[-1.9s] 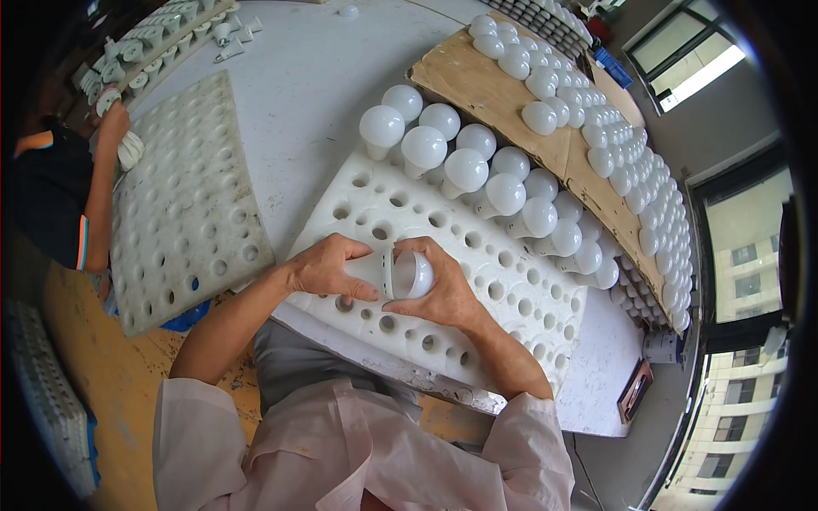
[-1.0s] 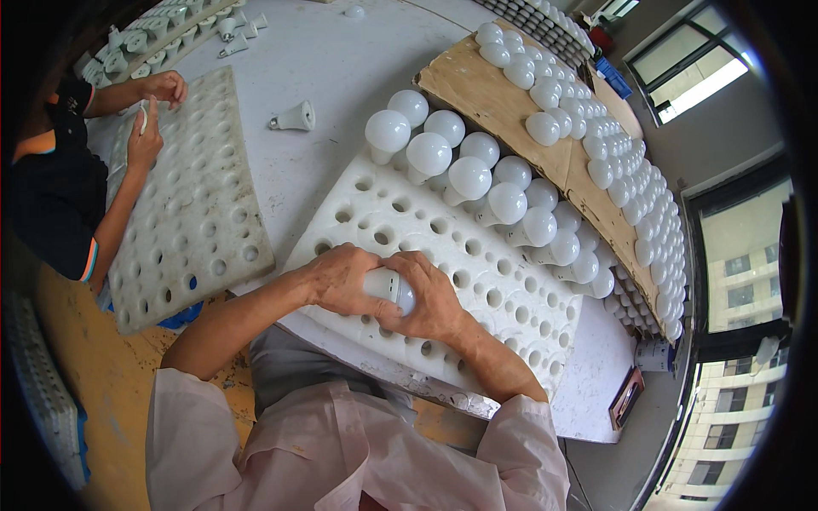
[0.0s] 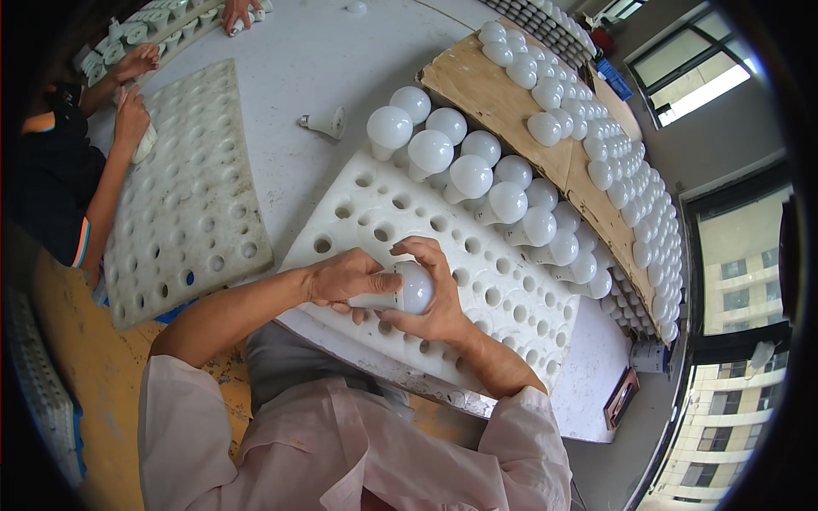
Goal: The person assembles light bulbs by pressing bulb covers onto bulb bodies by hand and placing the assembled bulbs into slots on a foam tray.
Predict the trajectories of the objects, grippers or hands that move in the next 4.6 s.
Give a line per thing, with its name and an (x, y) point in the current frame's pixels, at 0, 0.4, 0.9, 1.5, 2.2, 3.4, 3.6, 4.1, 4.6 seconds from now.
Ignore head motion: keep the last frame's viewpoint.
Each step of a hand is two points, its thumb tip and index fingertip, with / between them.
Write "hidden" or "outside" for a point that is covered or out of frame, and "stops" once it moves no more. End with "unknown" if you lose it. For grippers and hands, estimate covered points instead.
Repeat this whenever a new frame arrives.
white LED light bulb: (399, 287) (412, 214) (349, 187) stops
white conical bulb body: (325, 124) (325, 124) (323, 99) (326, 103) (395, 295) (382, 307) (387, 311) (404, 318) (407, 313)
white dome bulb cover: (544, 129) (544, 129) (544, 129) (561, 135) (469, 269) (410, 310) (408, 313) (417, 322) (414, 327)
left hand: (402, 293)/(380, 306) (330, 223)/(328, 209) (320, 142)/(308, 114) (326, 128)/(313, 113) (381, 324)/(393, 281) (378, 336)/(379, 300) (388, 341)/(385, 295) (397, 337)/(376, 300) (408, 326)/(384, 309)
right hand: (387, 309)/(398, 261) (400, 232)/(425, 180) (392, 183)/(401, 133) (551, 131)/(570, 131) (485, 289)/(465, 232) (389, 338)/(390, 278) (389, 338)/(388, 283) (394, 325)/(394, 297) (393, 326)/(396, 303)

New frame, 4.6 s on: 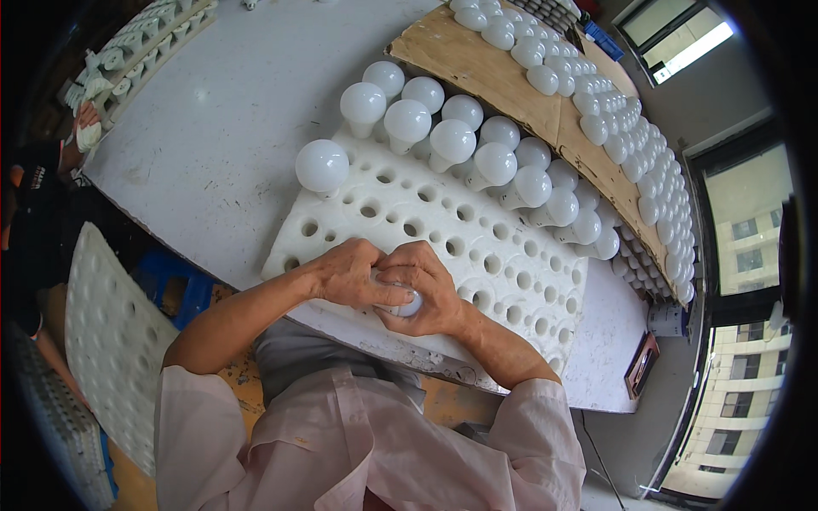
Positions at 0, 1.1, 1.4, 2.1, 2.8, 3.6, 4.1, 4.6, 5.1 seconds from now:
white conical bulb body: (381, 284) hidden hidden (416, 215) (377, 205) stops
white dome bulb cover: (405, 301) (399, 290) (395, 297) (453, 208) (377, 184) stops
brown cardboard sheet: (565, 112) (565, 112) (565, 112) (565, 112) (565, 112) (566, 119) (558, 121) (557, 123) (549, 119)
left hand: (401, 302)/(378, 288) (398, 307)/(372, 295) (402, 314)/(369, 293) (357, 267)/(365, 259) outside/(454, 499) (343, 275)/(351, 267) (336, 276)/(348, 266) (325, 274)/(335, 264) (306, 266)/(311, 257)
right hand: (386, 304)/(383, 278) (389, 296)/(385, 281) (390, 301)/(382, 289) (429, 235)/(463, 177) (550, 173)/(558, 150) (579, 185)/(575, 172) (556, 201)/(560, 189) (652, 283)/(668, 281) (621, 333)/(639, 342)

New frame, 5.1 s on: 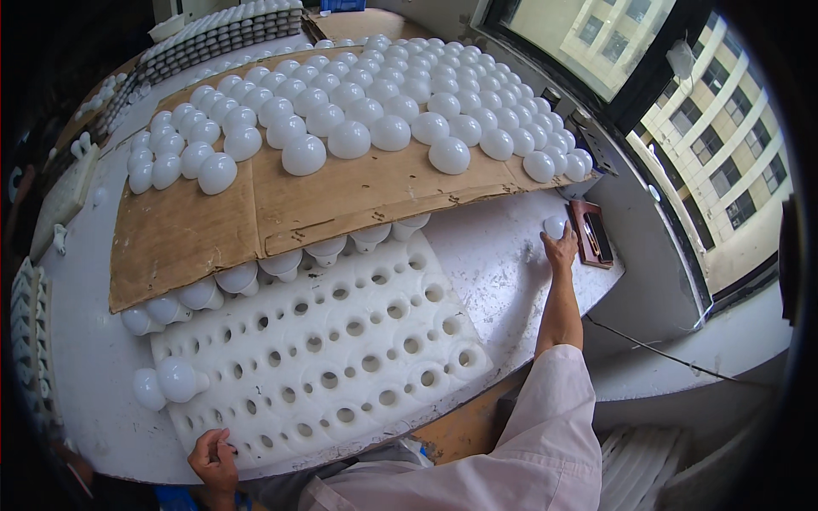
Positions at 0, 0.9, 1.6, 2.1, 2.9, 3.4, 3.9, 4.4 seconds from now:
white dome bulb cover: (555, 227) (595, 219) (517, 127) (450, 130) (407, 128) (365, 159) (341, 255) (276, 333)
left hand: (218, 441)/(217, 432) (224, 440)/(223, 434) (259, 434)/(248, 419) (385, 310)/(377, 260) (365, 229)/(345, 218) (358, 275)/(347, 267) (250, 437)/(244, 432) (212, 449)/(204, 442)
right hand: (543, 234)/(569, 223) (591, 210)/(599, 221) (504, 126)/(535, 122) (434, 132)/(476, 120) (396, 125)/(445, 117) (368, 163)/(406, 126) (359, 258)/(385, 187) (279, 353)/(273, 299)

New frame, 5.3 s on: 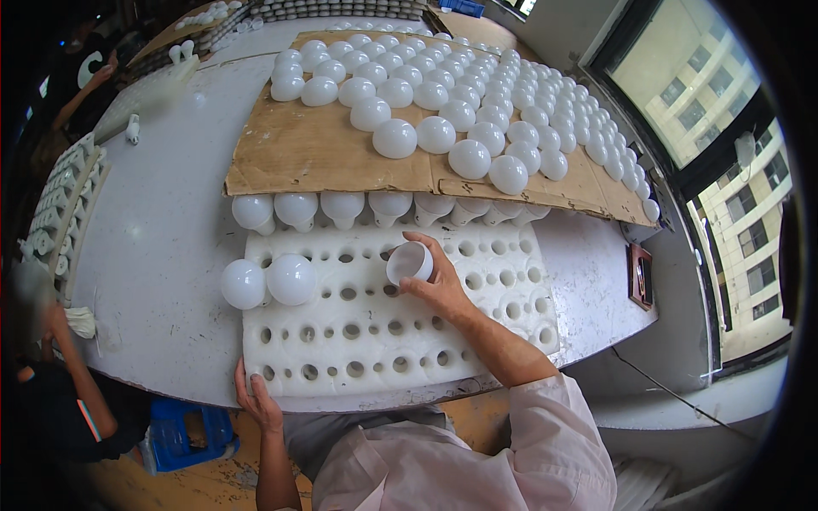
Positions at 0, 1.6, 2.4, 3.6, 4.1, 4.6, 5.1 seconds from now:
white dome bulb cover: (410, 264) (407, 267) (416, 266) (386, 339) (384, 357) (375, 355) (371, 334)
white conical bulb body: hidden (154, 297) (180, 270) (354, 353) (359, 358) (351, 357) (347, 346)
left hand: (252, 376)/(245, 357) (151, 332)/(127, 309) (192, 289)/(180, 272) (373, 383)/(359, 351) (377, 386)/(363, 352) (370, 370)/(363, 360) (357, 355)/(363, 350)
right hand: (398, 283)/(405, 238) (404, 289)/(412, 238) (402, 297)/(408, 235) (393, 374)/(360, 320) (379, 379)/(347, 335) (358, 367)/(345, 347) (371, 358)/(357, 304)

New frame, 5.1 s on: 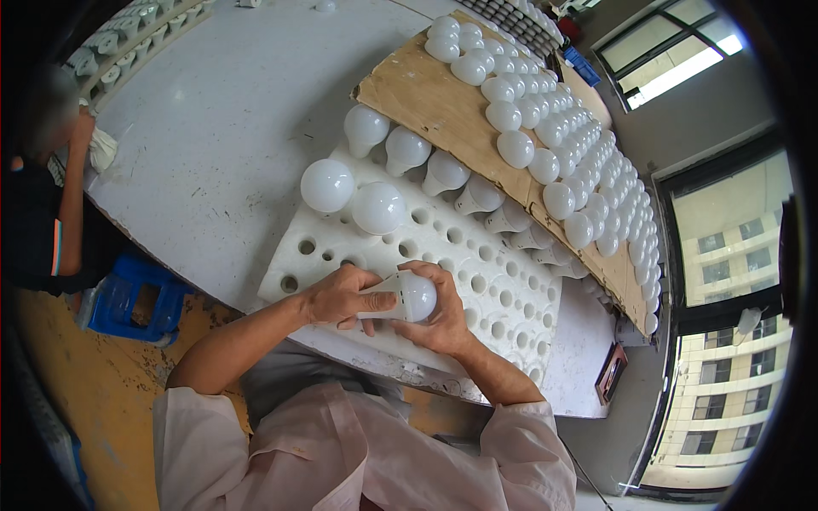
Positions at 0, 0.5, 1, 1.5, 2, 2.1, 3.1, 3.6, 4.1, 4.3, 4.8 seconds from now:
white dome bulb cover: (418, 296) (439, 220) (429, 236) stops
white dome bulb cover: (515, 148) (515, 148) (512, 149) (533, 227) (502, 242) (485, 239) (419, 324) (412, 326) (406, 338) (405, 342) (414, 352)
white conical bulb body: hidden hidden hidden (194, 142) (287, 129) (285, 136) (372, 329) (372, 330) (381, 334) (383, 336) (390, 334)
left hand: (396, 309)/(389, 309) (387, 305)/(389, 298) (392, 307)/(391, 297) (228, 231)/(228, 195) (287, 142)/(286, 124) (282, 146)/(281, 132) (376, 365)/(375, 327) (379, 362)/(373, 328) (388, 362)/(373, 333) (398, 365)/(378, 327) (401, 361)/(379, 338)
right hand: (398, 319)/(418, 264) (417, 250)/(446, 192) (503, 156)/(525, 123) (519, 225)/(538, 204) (485, 250)/(509, 224) (477, 252)/(501, 224) (406, 360)/(409, 295) (399, 364)/(398, 299) (385, 362)/(382, 304) (386, 354)/(384, 314) (392, 354)/(393, 337)

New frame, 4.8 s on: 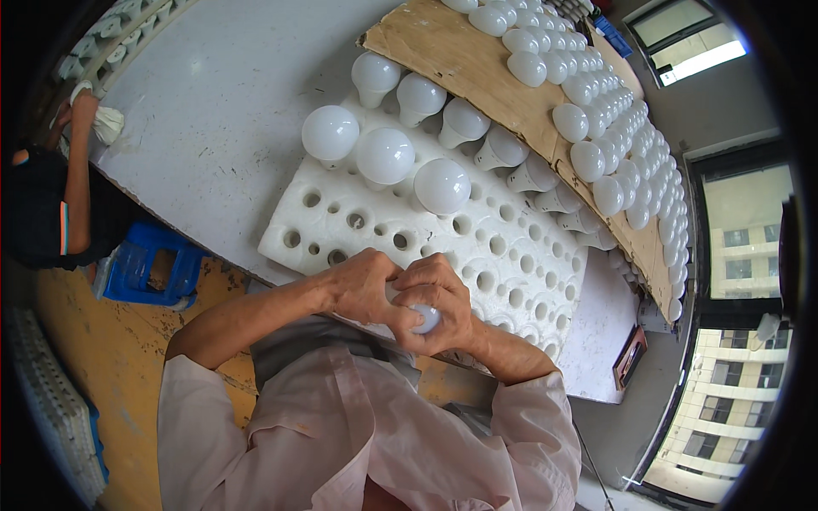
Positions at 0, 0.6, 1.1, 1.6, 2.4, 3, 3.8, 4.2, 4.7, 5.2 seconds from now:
white dome bulb cover: (423, 316) (433, 272) (496, 201) (489, 218) stops
white conical bulb body: (394, 294) (392, 272) (470, 221) hidden hidden hidden hidden hidden hidden hidden
white dome bulb cover: (587, 161) (587, 161) (587, 161) (584, 160) (607, 156) (572, 228) (535, 226) stops
left hand: (408, 324)/(388, 298) (410, 232)/(414, 276) (394, 253)/(400, 264) (392, 256)/(398, 262) (387, 254)/(396, 259) (388, 258)/(398, 261) (257, 186)/(266, 186) (259, 188)/(266, 189) (271, 201)/(275, 199) (268, 199)/(273, 196)
right hand: (399, 316)/(400, 297) (402, 300)/(437, 236) (475, 220)/(512, 175) (573, 170)/(600, 147) (586, 163)/(615, 146) (580, 239)/(598, 201) (531, 226)/(549, 203) (523, 227)/(550, 202) (517, 228)/(547, 202) (513, 224)/(545, 199)

